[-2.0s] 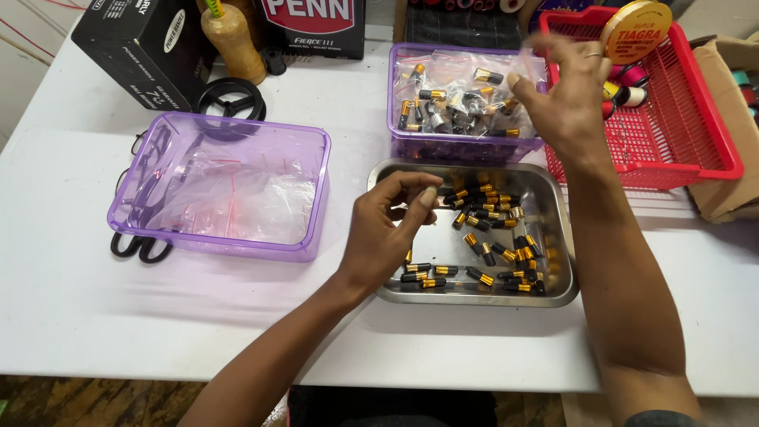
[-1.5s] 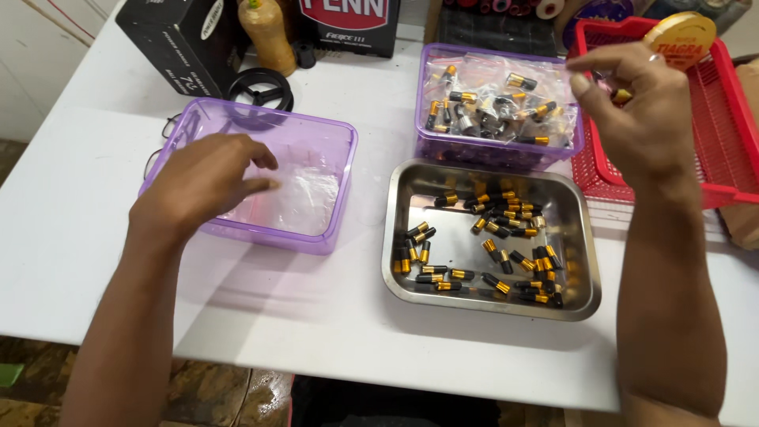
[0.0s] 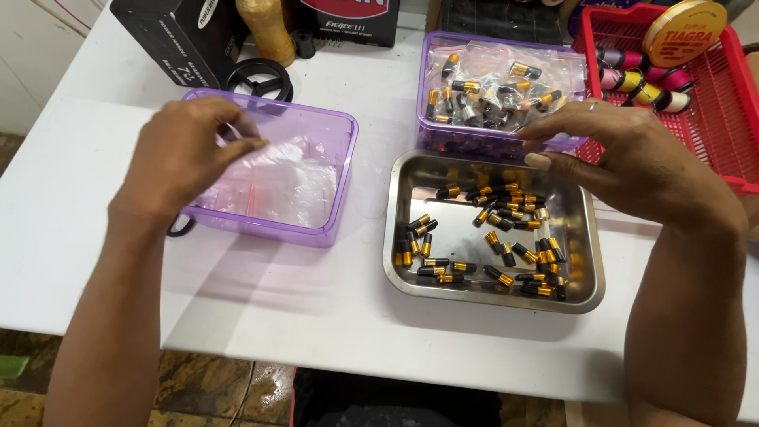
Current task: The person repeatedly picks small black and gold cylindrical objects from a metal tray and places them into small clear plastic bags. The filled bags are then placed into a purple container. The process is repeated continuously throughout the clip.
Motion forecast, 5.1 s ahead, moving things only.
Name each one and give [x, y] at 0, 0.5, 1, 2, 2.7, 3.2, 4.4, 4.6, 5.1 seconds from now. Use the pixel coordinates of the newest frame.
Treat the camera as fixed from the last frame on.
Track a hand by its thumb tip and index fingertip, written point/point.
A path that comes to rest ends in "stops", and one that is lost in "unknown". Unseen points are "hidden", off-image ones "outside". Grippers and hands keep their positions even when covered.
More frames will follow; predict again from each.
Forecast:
larger empty clear plastic bag: [255, 164] [255, 172] [206, 74] [224, 108] [215, 143] [230, 170] [273, 127] [254, 86] hidden
left hand: [262, 148]/[256, 146] [290, 176]/[302, 148] [176, 61]/[218, 77] [196, 117]/[221, 107] [156, 150]/[172, 161] [293, 152]/[265, 186] [276, 110]/[262, 111] [252, 106]/[241, 122] [244, 165]/[216, 175]
right hand: [536, 167]/[523, 141] [555, 188]/[529, 155] [536, 202]/[513, 163] [476, 200]/[455, 167] [480, 223]/[460, 197] [484, 239]/[458, 205] [484, 240]/[458, 208] [484, 238]/[459, 208] [483, 242]/[453, 209]

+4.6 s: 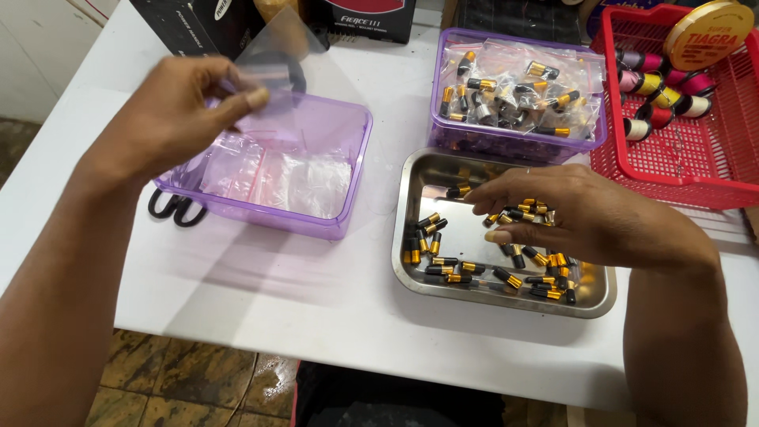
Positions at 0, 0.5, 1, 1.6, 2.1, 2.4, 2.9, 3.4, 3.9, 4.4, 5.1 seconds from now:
small clear zip bag: hidden hidden [423, 186] [498, 176] [482, 184] [476, 185] [478, 186] [479, 192] [470, 193] [463, 192] [476, 182]
left hand: [268, 98]/[256, 113] [257, 156]/[229, 166] [423, 201]/[431, 194] [492, 168]/[493, 169] [474, 175]/[485, 177] [470, 176]/[468, 177] [476, 180]/[471, 183] [477, 186]/[479, 183] [466, 181]/[470, 184] [465, 176]/[449, 186] [466, 177]/[459, 177]
right hand: [497, 237]/[472, 206] [496, 241]/[466, 207] [490, 218]/[487, 182] [510, 184]/[507, 169] [485, 189]/[488, 172] [481, 195]/[483, 179] [478, 195]/[490, 175] [490, 196]/[490, 182] [471, 201]/[477, 181] [468, 197]/[485, 189] [479, 180]/[480, 169]

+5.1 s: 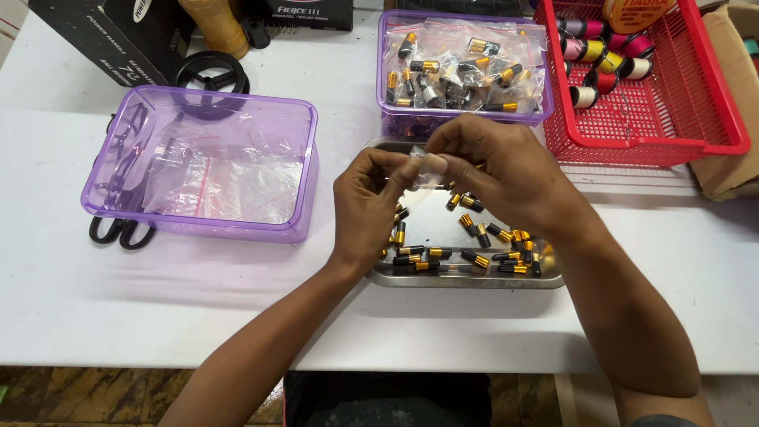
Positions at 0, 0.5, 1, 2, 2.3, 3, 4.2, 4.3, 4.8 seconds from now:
small clear zip bag: [426, 170] [418, 188] [429, 172] [426, 181] [426, 176] [421, 188] [417, 170] stops
left hand: [415, 165]/[409, 166] [421, 165]/[447, 177] [425, 170]/[419, 173] [419, 173]/[409, 180] [415, 164]/[426, 164] [378, 146]/[424, 161] [407, 157]/[429, 166] [406, 160]/[428, 169] [399, 164]/[407, 169]
right hand: [427, 167]/[429, 156] [433, 172]/[440, 164] [450, 175]/[439, 154] [424, 187]/[431, 168] [431, 178]/[435, 163] [426, 182]/[432, 164] [423, 166]/[427, 149] [421, 167]/[423, 153] [430, 165]/[428, 166]

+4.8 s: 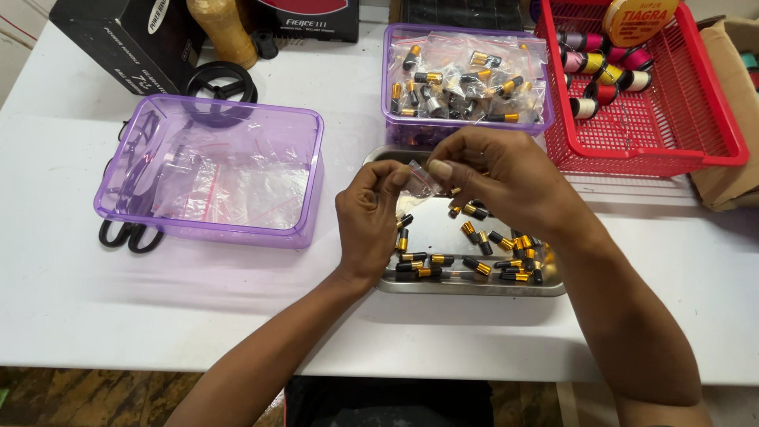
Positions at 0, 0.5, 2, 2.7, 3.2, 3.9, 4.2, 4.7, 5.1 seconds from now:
small clear zip bag: [421, 180] [422, 185] [431, 169] [441, 170] [432, 177] [427, 171] [432, 183] [439, 192] [437, 189]
left hand: [403, 170]/[410, 175] [405, 173]/[413, 177] [435, 175]/[431, 175] [436, 176]/[442, 170] [424, 193]/[422, 196] [416, 186]/[413, 194] [448, 210]/[440, 144] [458, 211]/[446, 168] [454, 208]/[449, 167]
right hand: [432, 172]/[431, 172] [430, 192]/[423, 174] [437, 194]/[451, 187] [441, 186]/[442, 188] [432, 192]/[449, 199] [437, 180]/[451, 186] [458, 184]/[468, 188] [481, 183]/[494, 191] [513, 246]/[521, 242]

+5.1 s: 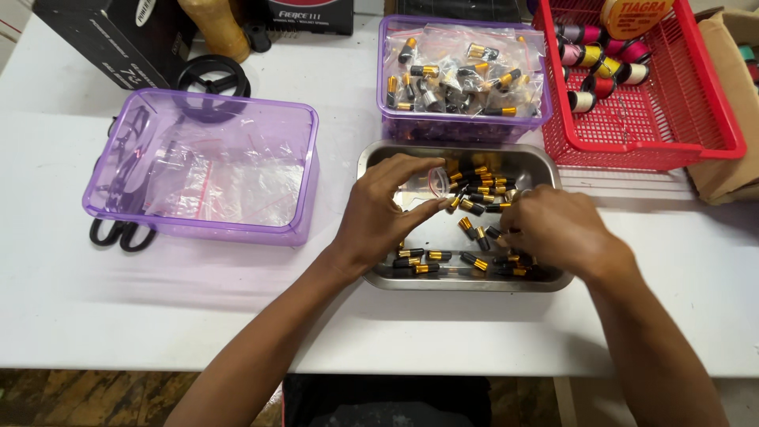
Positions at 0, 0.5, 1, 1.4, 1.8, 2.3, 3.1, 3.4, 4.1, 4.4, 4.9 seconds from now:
small clear zip bag: [431, 184] [435, 195] [428, 194] [436, 193] [438, 191] [440, 193] [438, 200] [439, 201] [422, 194] [426, 187] [429, 189]
small black and gold cylinder: hidden [465, 197] [424, 202] [442, 203] [445, 204] [440, 205] [440, 215] [439, 218] [425, 208] [427, 198] [428, 201]
left hand: [448, 203]/[442, 162] [454, 215]/[451, 173] [454, 210]/[446, 168] [446, 189]/[446, 176] [449, 190]/[443, 177] [435, 177]/[434, 182] [436, 185]/[434, 189] [438, 186]/[437, 189] [430, 173]/[423, 165] [418, 168]/[414, 169] [427, 170]/[417, 167]
right hand: [508, 241]/[516, 237] [480, 203]/[481, 187] [447, 195]/[451, 186] [454, 188]/[459, 168] [457, 179]/[457, 183] [452, 181]/[452, 185] [445, 185]/[444, 194] [446, 187]/[442, 196] [437, 204]/[437, 207] [442, 194]/[440, 194] [440, 188]/[431, 181]

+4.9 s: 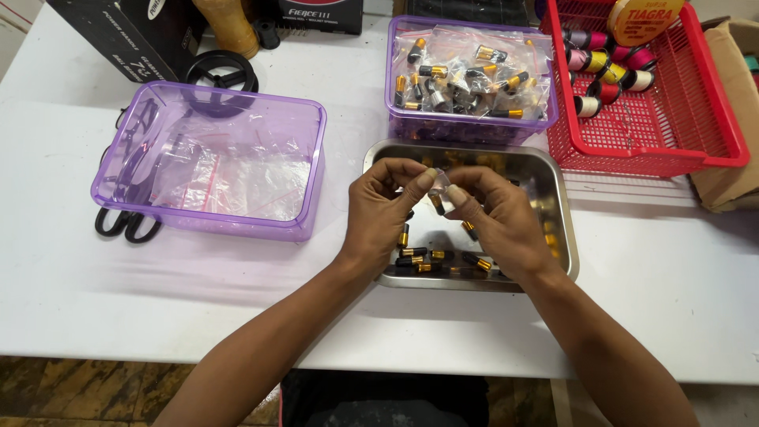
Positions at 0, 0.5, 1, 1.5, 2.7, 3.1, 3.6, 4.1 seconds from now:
small clear zip bag: [438, 190] [464, 176] [461, 200] [457, 201] [457, 197] [469, 189] [467, 188] [477, 148]
small black and gold cylinder: [436, 202] hidden hidden hidden [458, 205] [470, 202] [467, 203] [473, 159]
left hand: [437, 171]/[426, 168] [415, 162]/[420, 163] [456, 203]/[459, 205] [451, 201]/[448, 201] [446, 186]/[445, 188] [463, 214]/[455, 190] [459, 208]/[451, 194] [435, 175]/[439, 183]
right hand: [449, 189]/[440, 182] [473, 173]/[475, 174] [468, 188]/[464, 164] [457, 194]/[457, 193] [461, 187]/[461, 193] [481, 172]/[478, 185] [478, 172]/[475, 180] [487, 134]/[497, 113]

